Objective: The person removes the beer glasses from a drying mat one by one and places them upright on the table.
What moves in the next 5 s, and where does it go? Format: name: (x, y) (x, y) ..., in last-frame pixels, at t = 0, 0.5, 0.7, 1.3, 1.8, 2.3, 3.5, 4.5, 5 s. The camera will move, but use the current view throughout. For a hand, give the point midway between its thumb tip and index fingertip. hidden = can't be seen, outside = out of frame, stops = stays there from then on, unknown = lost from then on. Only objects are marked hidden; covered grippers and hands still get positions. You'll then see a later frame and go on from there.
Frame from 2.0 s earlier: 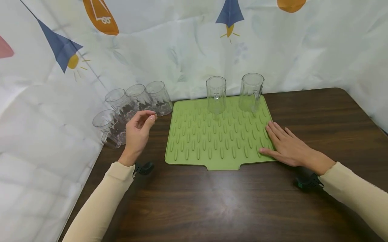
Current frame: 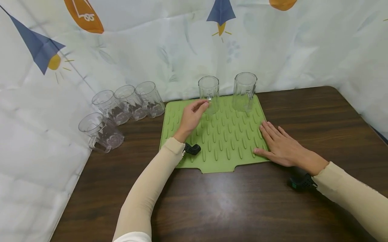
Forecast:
clear glass beer mug: (209, 95) (209, 94) (210, 95) (210, 95) (205, 96) (201, 97) (192, 108) (191, 117) (192, 120)
left hand: (203, 102) (207, 100) (208, 100) (208, 101) (202, 102) (198, 105) (188, 125) (187, 134) (189, 138)

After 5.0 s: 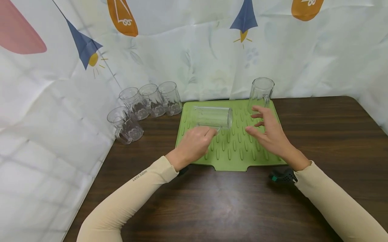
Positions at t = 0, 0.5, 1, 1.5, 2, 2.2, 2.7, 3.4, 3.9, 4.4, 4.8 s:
clear glass beer mug: (212, 118) (216, 121) (218, 122) (219, 122) (221, 118) (223, 115) (228, 110) (224, 112) (221, 112) (220, 110) (216, 106)
left hand: (206, 135) (212, 139) (213, 140) (212, 141) (217, 137) (210, 126) (190, 119) (202, 121) (197, 123) (197, 121) (194, 117)
right hand: (245, 117) (234, 119) (229, 124) (229, 123) (233, 119) (236, 116) (242, 110) (237, 113) (233, 114) (235, 111) (244, 108)

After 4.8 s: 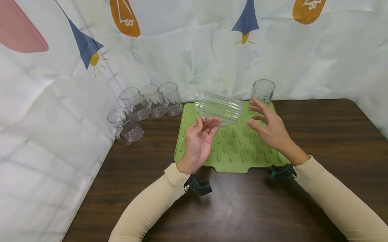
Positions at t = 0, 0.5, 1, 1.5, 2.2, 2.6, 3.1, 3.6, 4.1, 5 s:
clear glass beer mug: (218, 107) (210, 101) (206, 101) (195, 104) (179, 108) (167, 109) (159, 113) (155, 116) (152, 121) (146, 123)
left hand: (196, 118) (192, 113) (198, 116) (189, 120) (170, 123) (159, 124) (149, 127) (144, 129) (140, 132) (134, 133)
right hand: (246, 109) (263, 114) (270, 124) (266, 137) unknown

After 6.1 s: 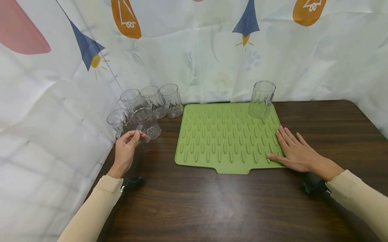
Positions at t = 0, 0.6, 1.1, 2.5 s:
left hand: (134, 134) (131, 135) (127, 133) (153, 107)

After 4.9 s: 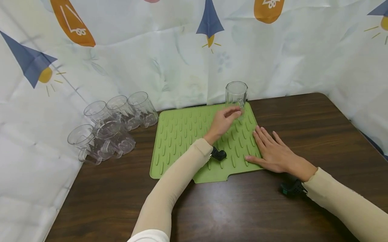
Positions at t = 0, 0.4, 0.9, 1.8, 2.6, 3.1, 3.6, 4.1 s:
clear glass beer mug: (236, 100) (236, 100) (236, 100) (234, 99) (222, 97) (216, 99) (209, 103) (200, 107)
left hand: (237, 109) (239, 109) (240, 109) (235, 108) (219, 110) (212, 114) (199, 121) (191, 124)

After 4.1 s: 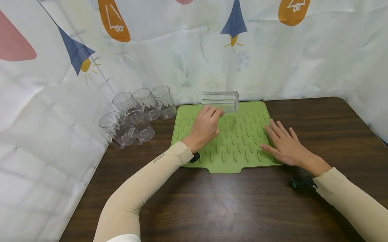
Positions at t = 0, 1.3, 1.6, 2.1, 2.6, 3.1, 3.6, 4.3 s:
clear glass beer mug: (220, 102) (212, 109) (214, 112) (213, 116) (213, 119) (213, 119) (216, 115) (221, 109)
left hand: (210, 118) (206, 125) (206, 130) (206, 135) (208, 138) (209, 138) (213, 131) (196, 118)
right hand: (259, 135) (240, 108) (232, 108) (225, 112) (225, 116) (225, 116) (227, 112) (232, 106)

